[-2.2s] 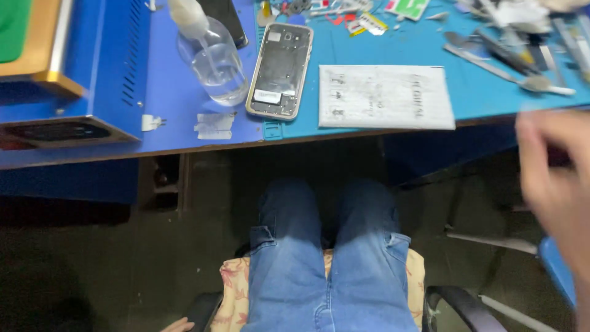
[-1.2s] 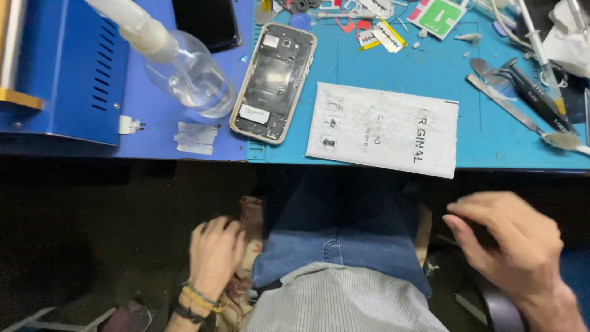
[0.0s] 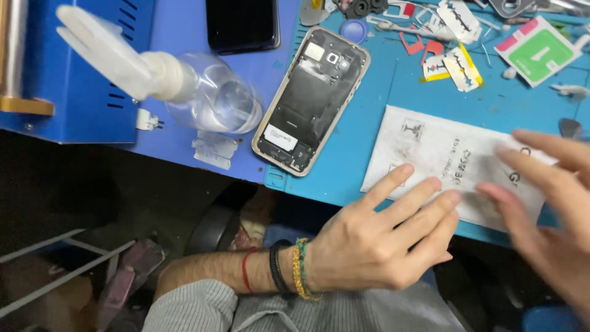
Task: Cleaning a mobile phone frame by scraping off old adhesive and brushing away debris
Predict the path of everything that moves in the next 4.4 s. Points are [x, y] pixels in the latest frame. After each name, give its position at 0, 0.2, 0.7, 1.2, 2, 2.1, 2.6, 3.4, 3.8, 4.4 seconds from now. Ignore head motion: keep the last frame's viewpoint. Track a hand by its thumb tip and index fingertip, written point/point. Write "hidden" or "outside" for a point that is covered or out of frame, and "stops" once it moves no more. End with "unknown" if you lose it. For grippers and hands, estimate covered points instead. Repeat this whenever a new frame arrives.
gold-framed phone with back cover removed: [312, 101] [312, 101] [322, 90] [463, 167] [467, 166] [464, 165] [440, 162] [468, 166] [464, 165] [448, 172]
white padded envelope marked ORIGINAL: [458, 169] [466, 168] [474, 177] [457, 176] [463, 170] stops
left hand: [460, 251]/[455, 212] [370, 151]/[367, 100] [339, 124]/[347, 45] [487, 154]/[559, 131] [425, 200]/[452, 98] [419, 198]/[440, 100] [401, 189]/[385, 100] [490, 200]/[522, 158] [517, 173]/[558, 156] [477, 217]/[543, 193]
right hand: [473, 178]/[488, 151] [466, 177]/[482, 156] [482, 184]/[500, 170] [585, 176]/[574, 170] [567, 204]/outside [548, 209]/[571, 188] [564, 224]/[573, 196] outside outside outside

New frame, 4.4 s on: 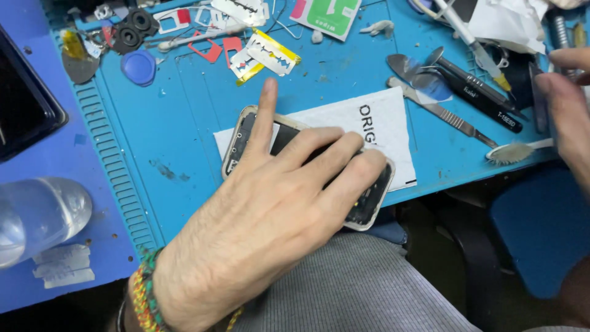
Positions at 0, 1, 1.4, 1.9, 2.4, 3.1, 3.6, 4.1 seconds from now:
gold-framed phone with back cover removed: [309, 168] [312, 192] [315, 192] [314, 187] [314, 187] [314, 187] [301, 186] [302, 184]
white toothbrush: [521, 150] [507, 107] [518, 78] hidden hidden hidden hidden hidden
black curved tweezers: [479, 97] [479, 97] [475, 99] [483, 80] [478, 74] [470, 99] stops
left hand: [341, 210]/[373, 163] [327, 219]/[338, 198] [323, 218]/[337, 191] [318, 239]/[327, 253] [313, 260]/[307, 273] [300, 251]/[306, 258] [323, 289]/[331, 209] [295, 201]/[297, 182]
right hand: [543, 83]/[547, 56] [497, 127]/[530, 67] [471, 112]/[487, 87] [511, 77]/[517, 61] [479, 79]/[488, 55] [527, 48]/[545, 16] unknown

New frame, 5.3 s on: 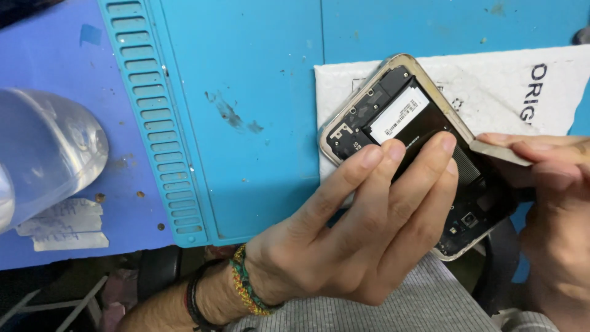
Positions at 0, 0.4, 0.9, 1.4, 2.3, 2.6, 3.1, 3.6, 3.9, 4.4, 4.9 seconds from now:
flat metal scraper: [525, 161] [528, 158] [516, 140] [512, 126] [509, 123] [512, 124] [508, 126] [509, 123] [510, 127] [504, 123] [503, 120]
left hand: [435, 214]/[451, 162] [442, 218]/[454, 165] [436, 225]/[448, 174] [446, 213]/[451, 169] [450, 209]/[452, 169] [444, 206]/[449, 170] [449, 208]/[452, 172] [442, 214]/[449, 172] stops
right hand: [559, 164]/[521, 151] [570, 165]/[523, 150] [542, 138]/[508, 130] [538, 121]/[506, 118] [533, 115]/[504, 111] [540, 118]/[503, 116] [527, 116]/[496, 115] [526, 119]/[494, 116] [532, 121]/[498, 117] [522, 115]/[488, 112] [521, 116]/[489, 110]

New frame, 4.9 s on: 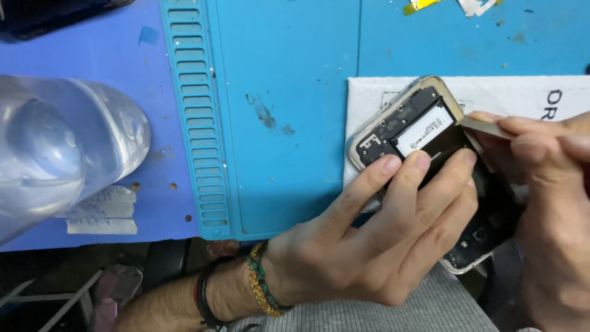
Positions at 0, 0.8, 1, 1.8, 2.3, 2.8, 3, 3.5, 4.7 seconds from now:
gold-framed phone with back cover removed: [439, 174] [449, 175] [448, 176] [455, 177] [462, 178] [470, 178] [464, 177] [461, 178] [460, 181]
flat metal scraper: [515, 137] [518, 137] [518, 139] [521, 145] [523, 147] [530, 167] [518, 149] [530, 155] [524, 146]
left hand: [462, 218]/[466, 182] [470, 220]/[477, 177] [469, 224]/[476, 182] [475, 217]/[480, 178] [485, 222]/[485, 180] [486, 223]/[491, 179] [486, 219]/[485, 177] [484, 219]/[483, 181] [485, 225]/[486, 182]
right hand: [532, 135]/[502, 127] [520, 122]/[505, 125] [522, 126]/[505, 127] [522, 128]/[503, 133] [527, 125]/[500, 134] [534, 153]/[512, 156] [516, 128]/[489, 131] [532, 152]/[519, 161] [518, 150]/[524, 157]

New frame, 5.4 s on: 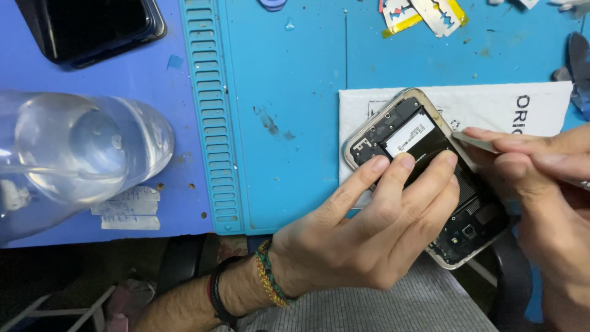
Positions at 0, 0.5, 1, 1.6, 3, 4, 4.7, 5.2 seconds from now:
flat metal scraper: [509, 155] [501, 148] [501, 147] [506, 137] [501, 136] [503, 139] [493, 133] [493, 128]
left hand: [441, 214]/[456, 178] [445, 211]/[452, 175] [448, 206]/[448, 178] [442, 202]/[448, 176] [441, 213]/[447, 181] [442, 208]/[443, 179] [437, 219]/[445, 180] [443, 216]/[450, 177]
right hand: [505, 153]/[488, 144] [486, 142]/[471, 132] [494, 141]/[504, 158] [517, 130]/[526, 127] [498, 128]/[492, 129] [509, 138]/[516, 140] [484, 117]/[488, 126] [487, 118]/[487, 123]

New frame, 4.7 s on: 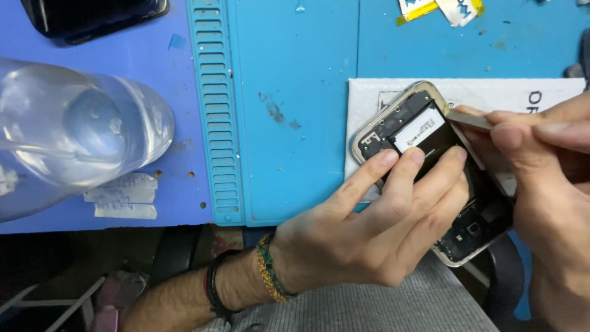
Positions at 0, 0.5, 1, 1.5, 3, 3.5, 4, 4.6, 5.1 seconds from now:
gold-framed phone with back cover removed: [437, 173] [441, 173] [443, 173] [450, 172] [450, 170] [443, 165] [442, 163] [450, 165] [450, 169]
flat metal scraper: [505, 128] [506, 123] [505, 118] [545, 124] [505, 127] [514, 147] [507, 143] [508, 132] [502, 131]
left hand: [455, 212]/[462, 173] [462, 210]/[468, 170] [463, 208]/[467, 172] [466, 209]/[472, 174] [469, 206]/[473, 169] [463, 196]/[467, 173] [460, 194]/[461, 171] [470, 196]/[469, 169] [468, 202]/[468, 174]
right hand: [497, 111]/[500, 120] [500, 112]/[499, 118] [494, 101]/[495, 114] [570, 119]/[538, 118] [503, 113]/[483, 119] [526, 152]/[520, 147] [519, 150]/[507, 148] [512, 134]/[510, 133] [503, 130]/[506, 134]

